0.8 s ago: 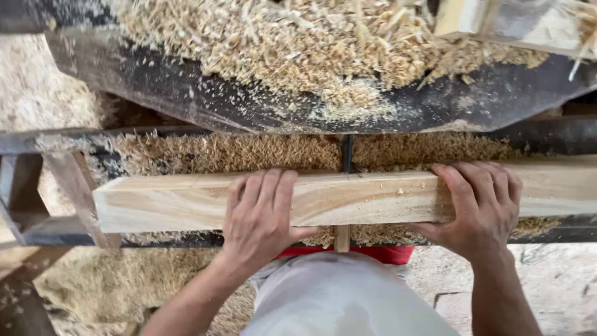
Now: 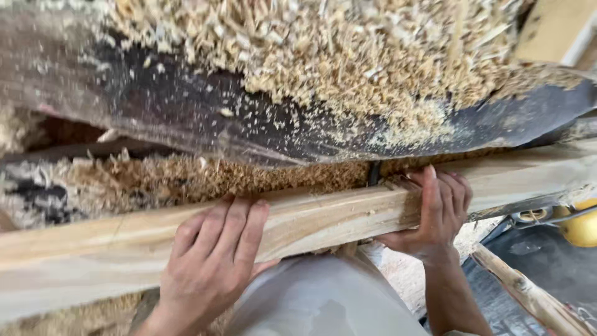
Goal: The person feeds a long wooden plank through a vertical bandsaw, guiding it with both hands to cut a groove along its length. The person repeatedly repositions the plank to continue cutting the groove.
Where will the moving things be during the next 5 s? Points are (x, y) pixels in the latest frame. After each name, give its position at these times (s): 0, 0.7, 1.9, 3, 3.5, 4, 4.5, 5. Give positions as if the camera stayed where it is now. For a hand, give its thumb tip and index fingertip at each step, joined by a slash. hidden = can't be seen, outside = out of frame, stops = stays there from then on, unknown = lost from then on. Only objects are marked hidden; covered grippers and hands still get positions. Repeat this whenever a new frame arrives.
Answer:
long pale wooden plank: (326, 220) (323, 226) (320, 229) (319, 253) (324, 228) (338, 222) (341, 221) (337, 213)
left hand: (274, 261)/(252, 208) (273, 266)/(243, 215) (267, 274)/(231, 221) (282, 278)/(236, 221) (269, 264)/(226, 210) (312, 257)/(281, 204) (287, 231)/(298, 195) (260, 240)/(256, 196)
right hand: (370, 229)/(430, 173) (369, 238)/(424, 189) (348, 251)/(417, 201) (339, 253)/(390, 200) (356, 244)/(409, 202) (411, 228)/(463, 178) (416, 222)/(455, 173) (382, 223)/(431, 175)

